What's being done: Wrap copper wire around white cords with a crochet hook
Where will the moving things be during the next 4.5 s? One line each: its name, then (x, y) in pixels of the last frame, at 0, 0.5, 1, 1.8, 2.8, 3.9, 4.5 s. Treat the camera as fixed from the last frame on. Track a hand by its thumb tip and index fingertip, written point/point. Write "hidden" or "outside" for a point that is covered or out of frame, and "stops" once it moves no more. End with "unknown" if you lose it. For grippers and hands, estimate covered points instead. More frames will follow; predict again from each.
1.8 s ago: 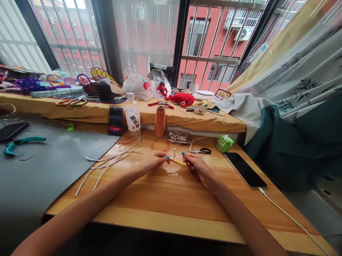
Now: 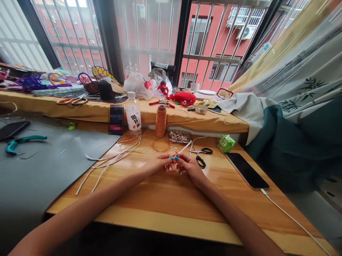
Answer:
short white cord piece: (178, 154) (175, 158) (176, 160) (175, 161) (174, 157) (174, 162) (172, 166)
left hand: (176, 158)/(174, 163) (172, 158)/(173, 154) (168, 157)/(169, 159) (171, 159)/(171, 160) (168, 154)/(169, 156) (172, 163)/(174, 162) (169, 165)/(171, 168)
right hand: (176, 158)/(173, 157) (175, 161)/(173, 166) (174, 163)/(174, 168) (176, 163)/(173, 166) (176, 161)/(174, 151) (179, 162)/(174, 162) (177, 166)/(172, 167)

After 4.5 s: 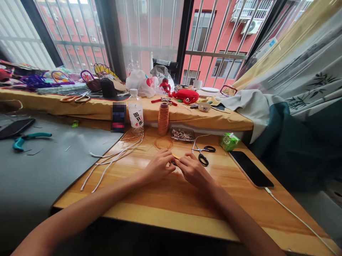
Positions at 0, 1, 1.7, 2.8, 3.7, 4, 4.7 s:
left hand: (172, 163)/(173, 166) (174, 164)/(176, 163) (174, 167)/(174, 167) (175, 169)/(173, 169) (173, 160)/(176, 158) (173, 160)/(175, 159) (174, 163)/(175, 161)
right hand: (180, 164)/(175, 165) (177, 163)/(174, 167) (177, 166)/(178, 173) (176, 168)/(177, 173) (179, 160)/(175, 160) (179, 160)/(175, 159) (177, 162)/(177, 168)

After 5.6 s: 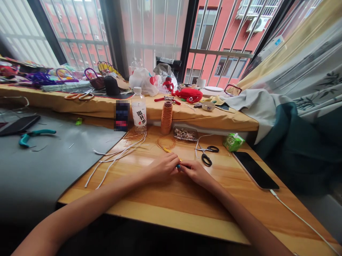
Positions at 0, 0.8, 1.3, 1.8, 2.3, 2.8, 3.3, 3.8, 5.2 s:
short white cord piece: (178, 166) (178, 165) (179, 162) (179, 164) (179, 160) (180, 159) (180, 156) (180, 158) (178, 158)
left hand: (178, 168)/(176, 167) (175, 163)/(177, 164) (176, 162)/(179, 162) (174, 163)/(177, 165) (177, 160)/(180, 159) (178, 160)/(181, 159) (177, 156)/(179, 155) (176, 157)/(177, 157) (175, 158)/(176, 159)
right hand: (179, 166)/(178, 173) (180, 162)/(180, 169) (183, 163)/(182, 163) (183, 166)/(180, 166) (182, 159)/(179, 164) (183, 160)/(180, 161) (186, 157)/(182, 160) (184, 158)/(180, 159) (182, 159)/(177, 155)

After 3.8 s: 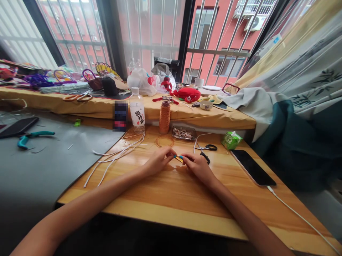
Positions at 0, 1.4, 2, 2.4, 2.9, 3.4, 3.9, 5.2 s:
short white cord piece: (178, 157) (177, 157) (175, 153) (177, 156) (178, 159) (180, 157) (166, 137) (168, 140)
left hand: (174, 156)/(175, 156) (174, 157)/(174, 158) (178, 157)/(179, 154) (179, 157)/(180, 157) (180, 157)/(179, 159) (179, 159)/(174, 164) (166, 142)/(165, 145) (172, 146)/(168, 146)
right hand: (182, 157)/(178, 158) (180, 158)/(175, 154) (185, 153)/(182, 148) (187, 151)/(184, 148) (187, 155)/(185, 150) (190, 154)/(186, 150) (184, 158)/(180, 156) (183, 157)/(179, 152)

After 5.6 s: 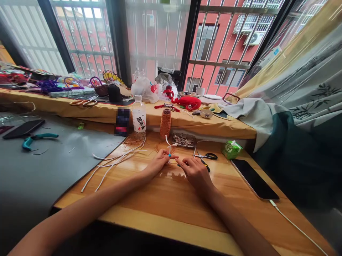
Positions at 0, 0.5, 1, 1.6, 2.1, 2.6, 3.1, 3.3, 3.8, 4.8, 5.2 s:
short white cord piece: (170, 147) (171, 150) (173, 154) (170, 151) (171, 155) (171, 151) (174, 153) (172, 153) (175, 152) (178, 159) (189, 159)
yellow crochet hook: (174, 164) (174, 162) (176, 165) (175, 168) (176, 169) (177, 166) (178, 167) (177, 165) (206, 168) hidden hidden
left hand: (173, 155)/(169, 155) (172, 155)/(168, 154) (175, 162)/(173, 163) (175, 161)/(172, 161) (175, 168)/(176, 165) (175, 163)/(175, 162) (177, 164)/(175, 164) (176, 163)/(172, 164) (177, 164)/(175, 164) (173, 166)/(175, 165) (149, 154)/(161, 149)
right hand: (183, 164)/(176, 159) (183, 165)/(178, 162) (182, 167)/(177, 166) (181, 170)/(176, 173) (181, 169)/(179, 176) (178, 168)/(178, 166) (179, 167)/(179, 168) (178, 169)/(177, 165) (182, 167)/(179, 165) (185, 165)/(180, 161) (189, 161)/(190, 155)

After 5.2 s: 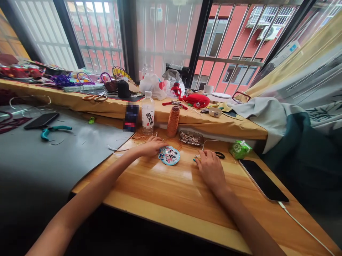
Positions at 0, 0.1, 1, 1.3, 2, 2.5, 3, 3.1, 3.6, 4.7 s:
short white cord piece: (198, 156) hidden hidden hidden hidden hidden hidden (204, 153) (204, 153) hidden
blue Mickey Mouse snack packet: (169, 155) (170, 156) (194, 150) (197, 149) (197, 148) (193, 156) (192, 163) (196, 167) (189, 177) (198, 171)
left hand: (158, 150)/(169, 146) (159, 151)/(170, 146) (189, 167)/(192, 161) (189, 176)/(195, 168) (190, 176)/(193, 173) (178, 152)/(184, 142) (179, 154)/(185, 153) (181, 155)/(183, 156) (183, 164)/(181, 168) (189, 184)/(184, 188)
right hand: (197, 159)/(199, 153) (192, 160)/(192, 154) (200, 152)/(199, 156) (203, 151)/(202, 155) (204, 150)/(203, 154) (201, 151)/(199, 158) (196, 153)/(195, 161) (195, 153)/(193, 160) (192, 169)/(190, 173) (194, 154)/(195, 163)

